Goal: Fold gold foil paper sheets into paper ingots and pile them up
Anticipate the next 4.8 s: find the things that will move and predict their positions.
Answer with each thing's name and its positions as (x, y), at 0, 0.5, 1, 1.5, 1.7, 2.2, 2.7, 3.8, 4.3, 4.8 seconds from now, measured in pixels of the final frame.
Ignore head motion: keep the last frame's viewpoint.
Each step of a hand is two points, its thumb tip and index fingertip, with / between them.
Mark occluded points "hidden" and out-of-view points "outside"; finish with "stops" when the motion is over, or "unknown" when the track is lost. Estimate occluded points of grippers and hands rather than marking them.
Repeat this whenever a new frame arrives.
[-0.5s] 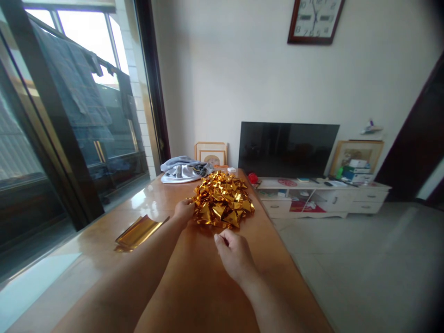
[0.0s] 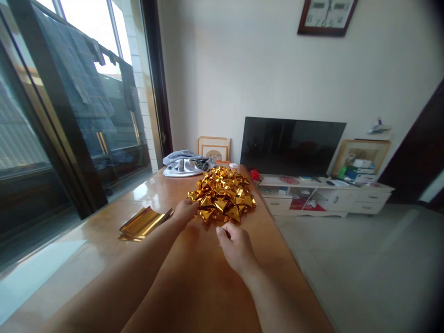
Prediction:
left hand: (201, 206)/(198, 210) (209, 214)/(204, 217) (193, 214)/(190, 215) (171, 209)/(168, 211) (178, 218)/(177, 219) (209, 234)/(212, 222) (211, 233)/(211, 220) (203, 223)/(206, 219) (207, 226)/(211, 221) (208, 225)/(207, 221)
right hand: (220, 229)/(222, 241) (220, 229)/(223, 241) (218, 232)/(222, 243) (216, 237)/(221, 248) (216, 238)/(221, 250) (215, 240)/(219, 251) (215, 239)/(220, 250) (222, 227)/(221, 233) (225, 224)/(223, 232) (215, 230)/(214, 235)

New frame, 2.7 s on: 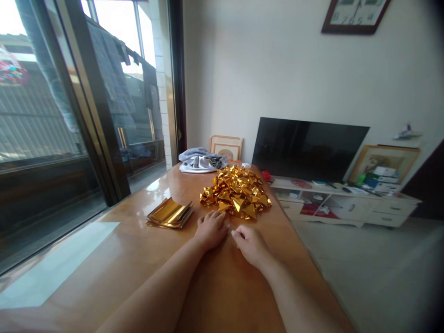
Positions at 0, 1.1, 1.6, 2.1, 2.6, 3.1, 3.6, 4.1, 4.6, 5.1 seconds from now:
gold foil paper piece: hidden (235, 217) (237, 218) (233, 223) (233, 223) (234, 222) (233, 226) (231, 219) (230, 219) (234, 219)
left hand: (229, 226)/(229, 215) (225, 215)/(227, 212) (230, 218)/(232, 214) (230, 217)/(228, 214) (228, 222)/(230, 213) (227, 213)/(227, 210) stops
right hand: (235, 232)/(239, 242) (243, 220)/(241, 227) (246, 218)/(243, 225) (237, 223)/(234, 227) (239, 221)/(238, 230) (241, 220)/(239, 227) (239, 223)/(236, 228) (242, 222)/(242, 227) (240, 227)/(244, 229) (246, 222)/(249, 227)

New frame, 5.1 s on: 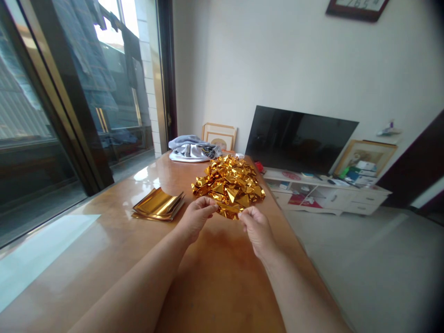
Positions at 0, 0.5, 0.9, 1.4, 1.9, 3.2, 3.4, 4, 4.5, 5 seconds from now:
left hand: (218, 207)/(215, 208) (217, 207)/(214, 208) (217, 204)/(212, 207) (213, 197)/(216, 205) (222, 209)/(220, 208) (227, 211)/(228, 210) (228, 212)/(229, 212) (222, 209)/(224, 208) (218, 204)/(218, 204) (215, 202)/(216, 204)
right hand: (240, 214)/(243, 219) (240, 213)/(243, 218) (237, 213)/(238, 219) (241, 213)/(241, 213) (244, 210)/(246, 213) (230, 221)/(229, 223) (228, 223)/(226, 223) (237, 214)/(246, 208) (241, 212)/(239, 207) (240, 216)/(238, 208)

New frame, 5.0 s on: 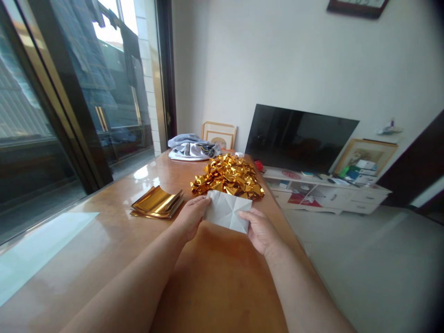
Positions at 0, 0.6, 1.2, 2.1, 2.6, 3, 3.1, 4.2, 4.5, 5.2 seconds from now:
gold foil paper piece: (228, 212) (227, 213) (231, 215) (219, 216) (215, 221) (216, 226) stops
left hand: (214, 199)/(215, 202) (213, 202)/(209, 204) (215, 210)/(210, 211) (208, 220)/(210, 219) (203, 245)/(205, 241) (204, 250)/(203, 247) (204, 250)/(202, 247) (206, 240)/(200, 244) (204, 240)/(199, 244) (201, 241)/(206, 245)
right hand: (239, 214)/(237, 206) (241, 210)/(238, 207) (250, 205)/(250, 204) (227, 228)/(220, 225) (230, 237)/(224, 239) unknown

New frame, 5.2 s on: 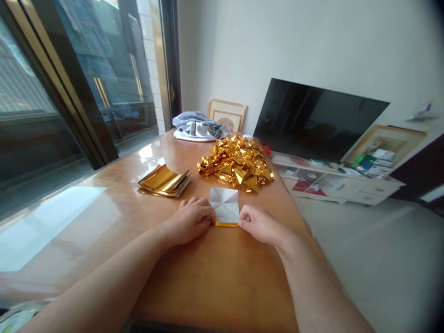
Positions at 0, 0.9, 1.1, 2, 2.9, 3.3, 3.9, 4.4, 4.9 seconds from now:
gold foil paper piece: (225, 207) (223, 207) (223, 208) (218, 200) (229, 206) (224, 210) (221, 209) stops
left hand: (208, 220)/(214, 225) (207, 221)/(214, 225) (207, 221)/(214, 225) (216, 199)/(212, 209) (210, 218)/(214, 217) (214, 223)/(216, 223) (210, 225)/(213, 228) (207, 219)/(211, 222) (207, 216)/(210, 219)
right hand: (243, 224)/(243, 225) (239, 226)/(235, 223) (238, 228)/(235, 227) (228, 212)/(224, 217) (247, 193)/(242, 193) (237, 204)/(235, 203) (233, 228)/(232, 233) (230, 219)/(234, 228) (229, 218)/(235, 226)

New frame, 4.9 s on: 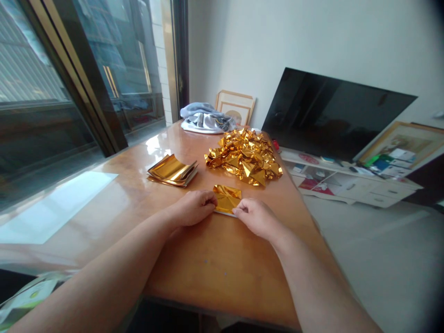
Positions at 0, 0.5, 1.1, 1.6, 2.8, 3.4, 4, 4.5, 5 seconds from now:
gold foil paper piece: (226, 200) (226, 200) (225, 200) (226, 200) (227, 197) (229, 201) (223, 199) (219, 200) (216, 197)
left hand: (213, 206)/(216, 209) (213, 205)/(214, 208) (211, 203)/(214, 206) (211, 206)/(212, 207) (224, 217)/(227, 215) (224, 216)/(225, 215) (217, 212)/(224, 216) (208, 207)/(212, 208) (206, 206)/(212, 208)
right hand: (235, 210)/(240, 218) (236, 210)/(241, 217) (237, 210)/(241, 216) (237, 210)/(241, 215) (234, 218)/(229, 216) (243, 229)/(241, 219) (229, 211)/(230, 214) (225, 216)/(227, 217) (208, 208)/(213, 210)

